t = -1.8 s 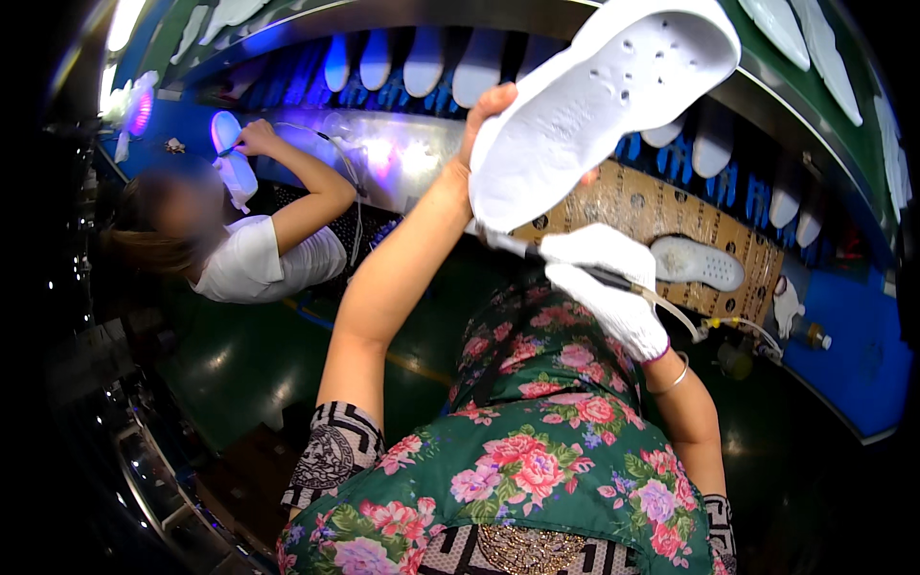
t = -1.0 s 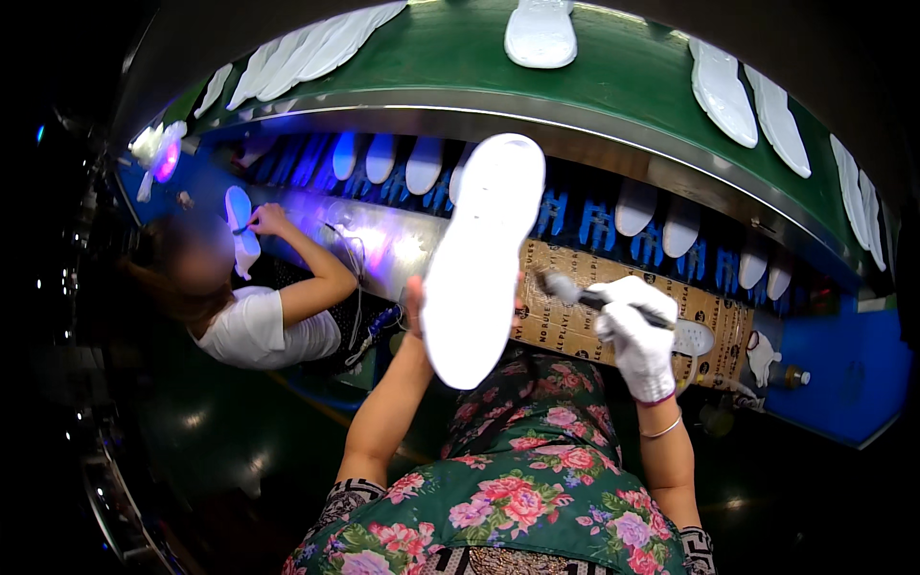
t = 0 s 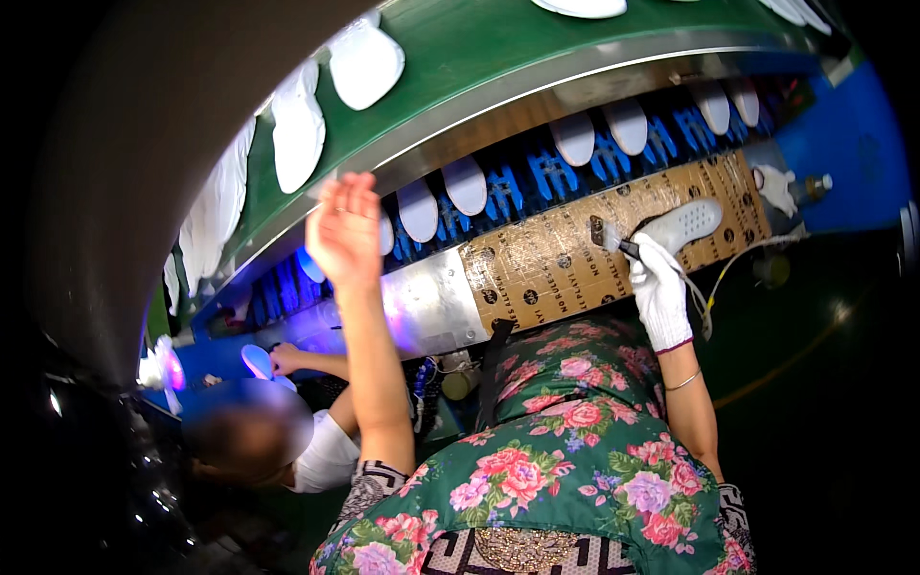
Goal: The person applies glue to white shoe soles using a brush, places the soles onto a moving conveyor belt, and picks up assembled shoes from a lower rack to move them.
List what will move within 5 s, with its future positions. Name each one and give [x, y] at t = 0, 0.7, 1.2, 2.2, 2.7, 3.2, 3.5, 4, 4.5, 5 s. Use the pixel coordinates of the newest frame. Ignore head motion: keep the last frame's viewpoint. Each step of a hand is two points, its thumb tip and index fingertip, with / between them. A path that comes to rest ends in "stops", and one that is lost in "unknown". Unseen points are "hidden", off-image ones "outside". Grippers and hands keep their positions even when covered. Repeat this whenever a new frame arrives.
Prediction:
glue brush with feed tube: [627, 247] [663, 278] [670, 282] [634, 274] [617, 252] [684, 251] [674, 219] [688, 226] [678, 244] [684, 249]
white and pink shoe on a last: [382, 230] [426, 173] [414, 176] [520, 250] [506, 243] [452, 197] [427, 183] [434, 179] [484, 167] [484, 167]
left hand: [325, 198]/[341, 180] [442, 153]/[426, 144] [423, 153]/[410, 149] [480, 195]/[564, 211] [465, 224]/[518, 211] [447, 193]/[444, 189] [429, 153]/[414, 148] [441, 151]/[414, 140] [495, 229]/[465, 192] [365, 224]/[329, 215]
right hand: [648, 249]/[641, 236] [694, 283]/[676, 274] [693, 267]/[683, 247] [617, 263]/[608, 272] [608, 244]/[599, 257] [663, 225]/[655, 221] [695, 226]/[684, 218] [726, 235]/[698, 223] [695, 258]/[690, 243] [702, 255]/[700, 242]

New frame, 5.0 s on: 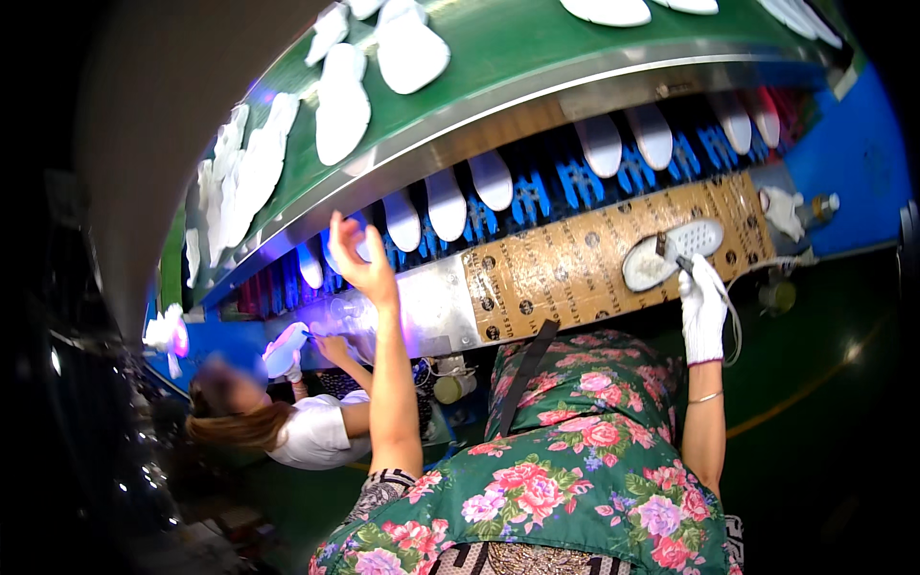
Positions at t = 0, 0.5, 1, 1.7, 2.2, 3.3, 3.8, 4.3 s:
glue brush with feed tube: [681, 262] [690, 259] [680, 258] [663, 255] [679, 253] [608, 263] [595, 271] [605, 245]
white shoe sole: [342, 103] [348, 128] [355, 114] [364, 95] stops
white shoe sole: hidden hidden hidden [254, 178] [245, 207] [555, 336] [574, 301] [585, 292]
left hand: [375, 225]/[338, 213] [367, 125]/[333, 121] [314, 168]/[284, 150] [264, 182]/[265, 165] [259, 235]/[250, 230] [494, 259]/[535, 249] [510, 290]/[605, 271] [530, 297]/[587, 255]
right hand: [698, 267]/[696, 256] [708, 264]/[704, 252] [700, 257]/[695, 251] [679, 248]/[674, 243] [698, 245]/[690, 241] [630, 268]/[618, 244] [603, 279]/[599, 260] [593, 265]/[585, 230]

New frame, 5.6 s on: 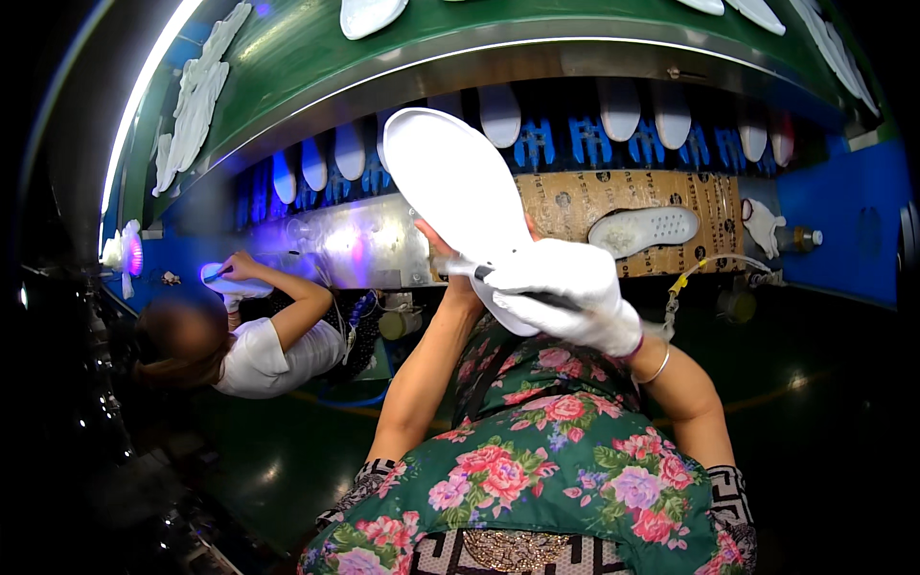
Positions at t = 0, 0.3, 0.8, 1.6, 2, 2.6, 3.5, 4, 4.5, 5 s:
glue brush with feed tube: [503, 280] [498, 293] [494, 268] [481, 285] [482, 286] [502, 292] [616, 240] [633, 239] [578, 171] [559, 205]
white shoe sole: [467, 216] [442, 203] [417, 198] [460, 179] [502, 193] [505, 197] [527, 198] [520, 202] [561, 210] [542, 186]
left hand: [405, 225]/[513, 199] [388, 229]/[503, 200] [356, 224]/[465, 184] [388, 165]/[495, 159] [447, 154]/[502, 164] [486, 156]/[497, 175] [538, 162]/[569, 173] [478, 211]/[530, 189] [533, 232]/[572, 199] [486, 208]/[561, 174]
right hand: [508, 292]/[498, 270] [506, 307]/[494, 286] [500, 299]/[488, 281] [498, 316]/[478, 299] [498, 316]/[483, 302] [499, 302]/[492, 284] [586, 239]/[583, 214] [608, 240]/[607, 213] [580, 231]/[579, 182] [569, 216]/[568, 191]

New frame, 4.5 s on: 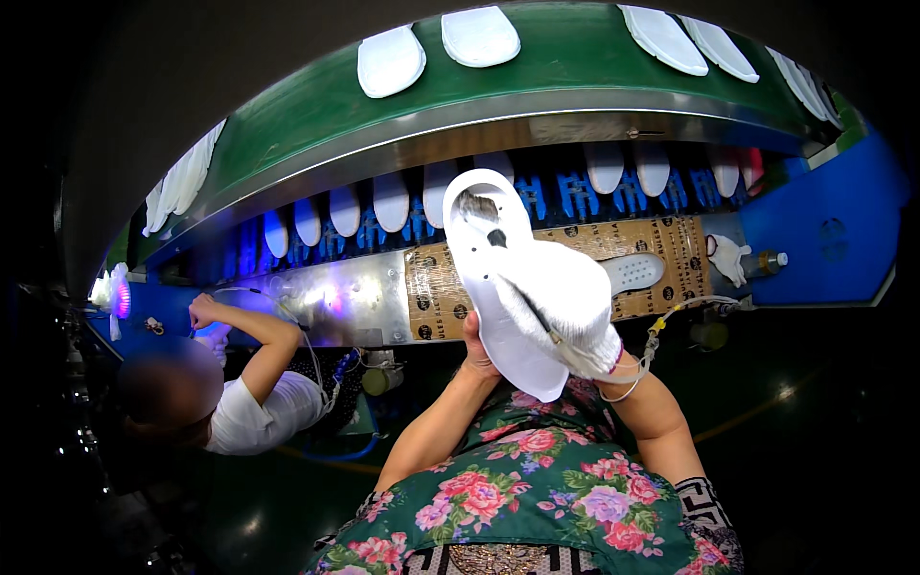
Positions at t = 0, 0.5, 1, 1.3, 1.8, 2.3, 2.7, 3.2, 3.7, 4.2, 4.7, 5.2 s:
glue brush with feed tube: [503, 252] [479, 294] [482, 278] [478, 310] [451, 358] [449, 343] [435, 343] [429, 344] [423, 354] [466, 264] [600, 258] [604, 276]
white shoe sole: [500, 285] [480, 262] [444, 254] [425, 254] [411, 252] [399, 249] [399, 247] [429, 243] [393, 247] [398, 247] [274, 271] [318, 118]
left hand: [469, 312]/[514, 269] [426, 291]/[500, 246] [390, 286]/[466, 228] [374, 285]/[455, 224] [359, 283]/[448, 233] [344, 261]/[435, 230] [338, 245]/[439, 226] [347, 227]/[454, 225] [339, 210]/[438, 202] [344, 218]/[414, 200] [203, 295]/[293, 201] [282, 170]/[341, 138]
right hand: [510, 310]/[504, 263] [490, 302]/[486, 280] [486, 299]/[483, 281] [468, 329]/[462, 310] [458, 366]/[448, 350] [452, 366]/[440, 350] [446, 366]/[432, 348] [446, 375]/[425, 363] [437, 350]/[429, 335] [441, 264]/[431, 243] [625, 265]/[612, 247] [625, 283]/[615, 270]

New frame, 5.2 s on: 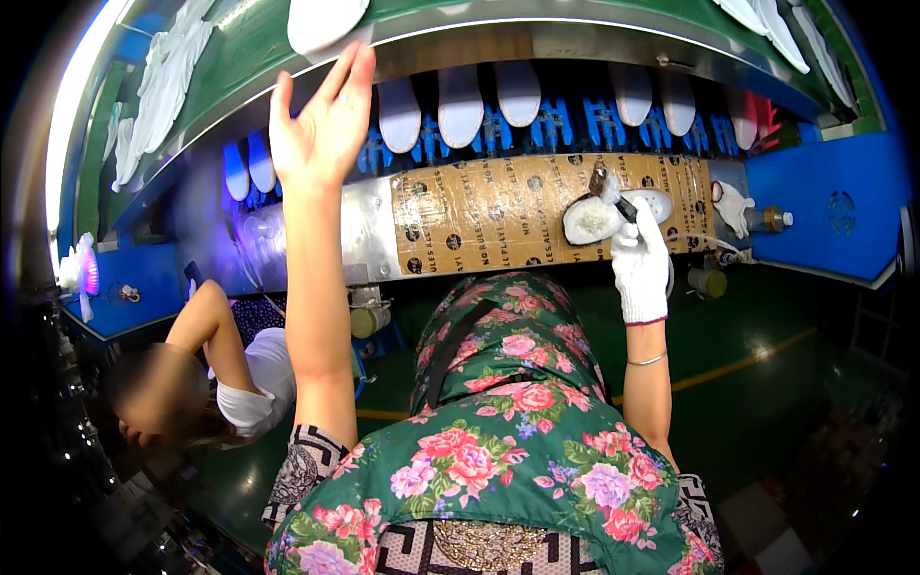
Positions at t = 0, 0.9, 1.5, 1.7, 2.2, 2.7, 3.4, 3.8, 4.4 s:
glue brush with feed tube: [622, 204] [622, 212] [635, 211] [628, 206] [628, 183] [519, 222] [533, 210] [509, 213] [474, 265]
white shoe sole: [326, 20] outside outside outside outside outside outside outside hidden
white shoe sole: hidden hidden hidden [160, 147] [353, 250] [486, 275] [518, 248] [502, 249] [444, 236]
left hand: [280, 78]/[351, 42] outside [186, 94]/[163, 105] [177, 146]/[165, 157] [256, 267]/[242, 255] [416, 243]/[484, 222] [459, 242]/[525, 210] [437, 242]/[513, 207] [371, 251]/[438, 196]
right hand: [645, 212]/[634, 199] [645, 221]/[636, 208] [657, 218]/[649, 209] [652, 213]/[644, 205] [651, 191]/[634, 175] [542, 232]/[531, 205] [526, 227]/[521, 210] [515, 237]/[512, 218] [487, 280]/[478, 258]

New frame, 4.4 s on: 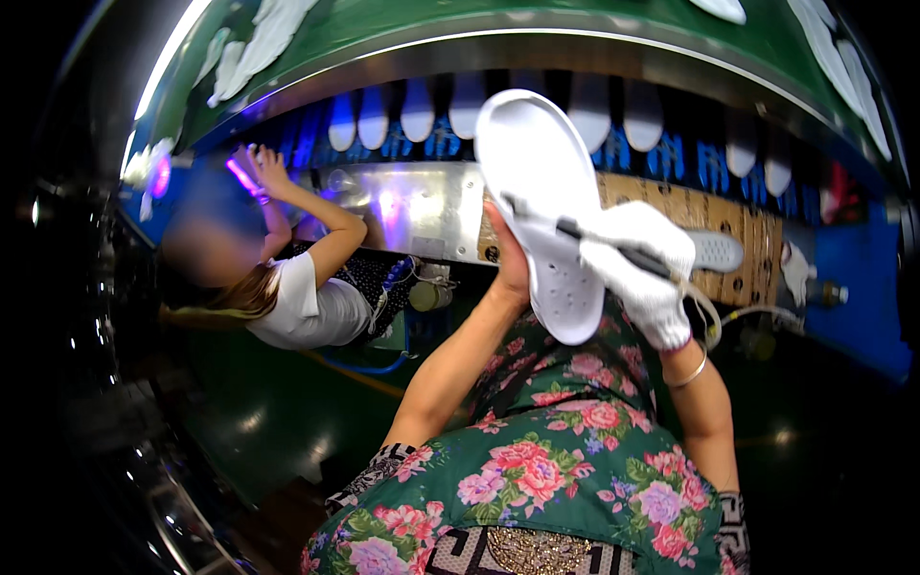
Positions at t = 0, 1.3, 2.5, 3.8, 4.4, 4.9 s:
glue brush with feed tube: [582, 233] [562, 298] [557, 288] [600, 245] [614, 196] [574, 232]
white shoe sole: [546, 216] [498, 170] [588, 184] [549, 223] [588, 238] [569, 217]
left hand: [475, 206]/[548, 180] [426, 163]/[551, 153] [596, 117]/[613, 145] [489, 236]/[563, 193] [539, 255]/[598, 229] [527, 234]/[592, 213]
right hand: [589, 251]/[588, 226] [567, 311]/[562, 292] [566, 301]/[556, 285] [603, 264]/[604, 240] [611, 245]/[603, 196] [588, 258]/[585, 228]

